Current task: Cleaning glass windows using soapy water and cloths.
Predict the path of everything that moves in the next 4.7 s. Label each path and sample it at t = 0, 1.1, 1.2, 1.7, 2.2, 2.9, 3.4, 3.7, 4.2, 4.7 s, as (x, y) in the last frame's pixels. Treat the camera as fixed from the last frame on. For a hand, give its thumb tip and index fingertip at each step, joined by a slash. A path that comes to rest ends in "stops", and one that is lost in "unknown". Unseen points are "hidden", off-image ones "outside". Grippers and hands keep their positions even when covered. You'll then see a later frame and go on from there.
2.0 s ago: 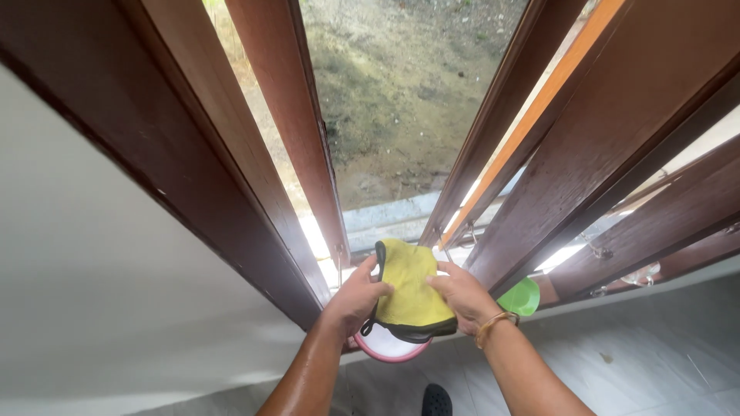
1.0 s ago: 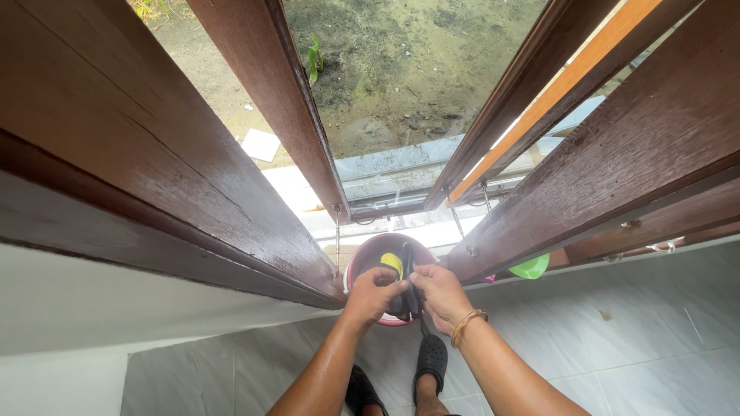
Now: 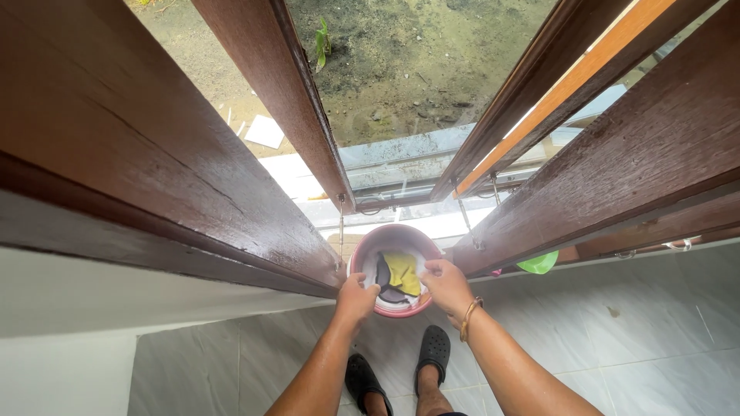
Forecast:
yellow and grey cloth: (398, 276) (398, 276) (398, 276) (385, 264) (407, 283) (407, 256) (390, 280) (391, 259) (407, 249) (408, 261)
left hand: (376, 288)/(362, 274) (363, 278)/(362, 283) (366, 275)/(363, 279) (373, 267)/(340, 244) (404, 261)/(393, 233) (394, 246)/(389, 232) (396, 248)/(390, 234) (398, 244)/(395, 220) (400, 243)/(397, 237) (397, 247)/(386, 237)
right hand: (422, 275)/(428, 264) (399, 269)/(406, 261) (400, 268)/(405, 261) (386, 264)/(381, 256) (407, 245)/(409, 246) (432, 209)/(434, 198) (403, 263)/(401, 260) (408, 226)/(401, 226) (431, 210)/(424, 202) (406, 262)/(406, 259)

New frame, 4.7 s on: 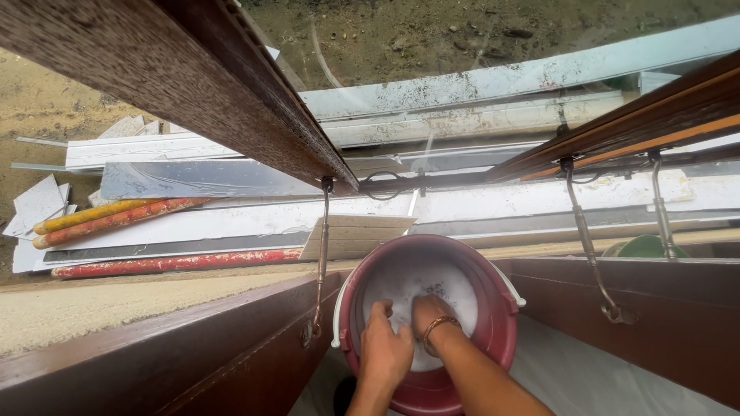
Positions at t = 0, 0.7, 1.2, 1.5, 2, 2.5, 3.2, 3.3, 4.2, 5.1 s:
yellow and grey cloth: (425, 296) (383, 344) (404, 325) (402, 318) (413, 297) (456, 312) (487, 305) (487, 305) hidden hidden
green plastic plate: (646, 248) (646, 248) (646, 248) (646, 248) (646, 248) (646, 248) (646, 248) (646, 248) (490, 286) (489, 299)
pink pentagonal ashtray: hidden hidden hidden hidden hidden hidden outside outside (610, 381) (648, 367)
left hand: (401, 323)/(385, 301) (369, 298)/(392, 302) (390, 311)/(395, 311) (385, 302)/(401, 309) (403, 316)/(393, 307) (410, 310)/(390, 299) (456, 325)/(440, 325) (467, 338)/(449, 336) (513, 377)/(478, 294) (530, 392)/(513, 307)
right hand: (419, 319)/(419, 311) (388, 353)/(400, 316) (412, 292)/(427, 289) (394, 317)/(399, 333) (423, 299)/(439, 285) (449, 336)/(462, 329) (571, 389)/(575, 391) (591, 403)/(596, 403) (576, 359)/(576, 347) (562, 345)/(550, 331)

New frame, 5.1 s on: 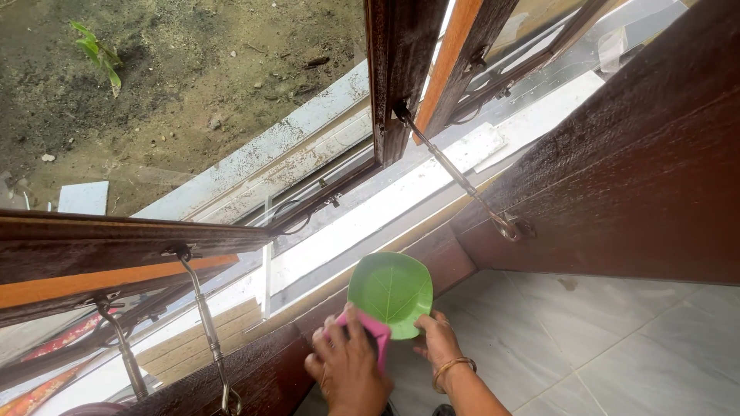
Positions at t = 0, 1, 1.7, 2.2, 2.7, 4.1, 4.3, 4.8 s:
green plastic plate: (391, 294) (406, 300) (447, 304) (677, 384) outside hidden hidden hidden
pink pentagonal ashtray: (365, 335) (397, 303) (499, 356) outside outside hidden hidden hidden
left hand: (381, 376)/(345, 306) (362, 280)/(362, 280) (426, 302)/(432, 306) outside outside unknown
right hand: (418, 319)/(418, 308) (425, 303)/(428, 308) (513, 332)/(509, 335) unknown

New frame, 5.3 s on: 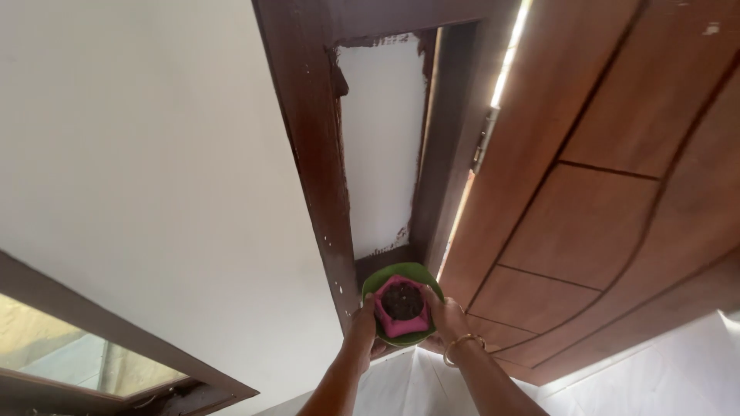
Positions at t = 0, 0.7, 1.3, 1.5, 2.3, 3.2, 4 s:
green plastic plate: (401, 302) (401, 263) (403, 254) (405, 248) (405, 249) (405, 248) (411, 243)
pink pentagonal ashtray: (401, 304) (400, 265) (402, 254) (403, 250) (402, 250) (402, 249) (405, 237)
left hand: (368, 295)/(376, 303) (365, 275)/(365, 292) (360, 276)/(374, 263) (366, 274)/(377, 264) (355, 292)/(376, 279) (364, 289)/(382, 278) (371, 282)/(389, 275)
right hand: (427, 284)/(418, 300) (421, 261)/(417, 263) (442, 250)/(419, 253) (437, 252)/(418, 256) (439, 268)/(429, 269) (419, 274)/(446, 265) (424, 270)/(444, 251)

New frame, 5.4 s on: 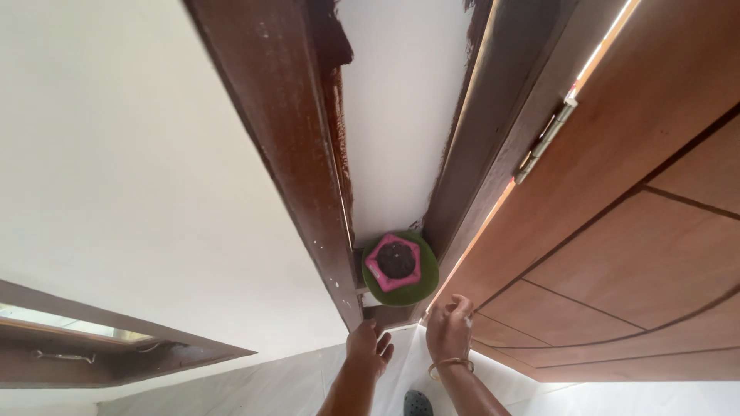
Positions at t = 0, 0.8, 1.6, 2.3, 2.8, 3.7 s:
left hand: (370, 320)/(373, 323) (262, 340)/(282, 337) outside unknown
right hand: (440, 302)/(456, 298) (288, 342)/(293, 343) outside unknown

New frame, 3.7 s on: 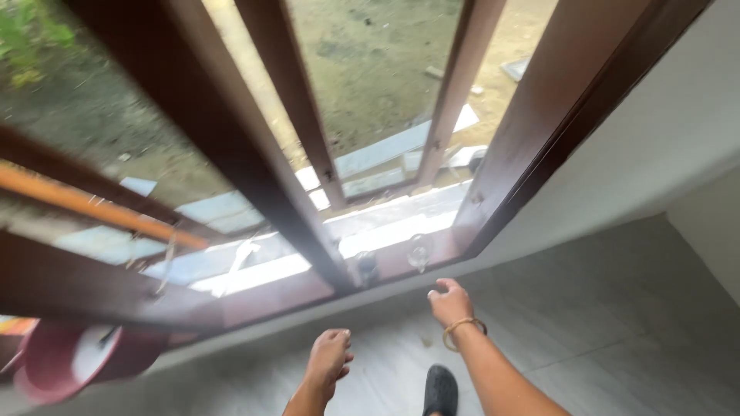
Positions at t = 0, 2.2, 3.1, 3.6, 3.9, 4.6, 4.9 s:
glass mug with dark coffee: (367, 268) (534, 291) outside outside outside outside outside
empty clear glass mug: (420, 251) (632, 339) outside outside outside outside outside
left hand: (347, 331)/(350, 331) (529, 297)/(524, 307) outside outside outside stops
right hand: (431, 292)/(441, 280) (639, 363)/(622, 369) outside outside outside outside outside

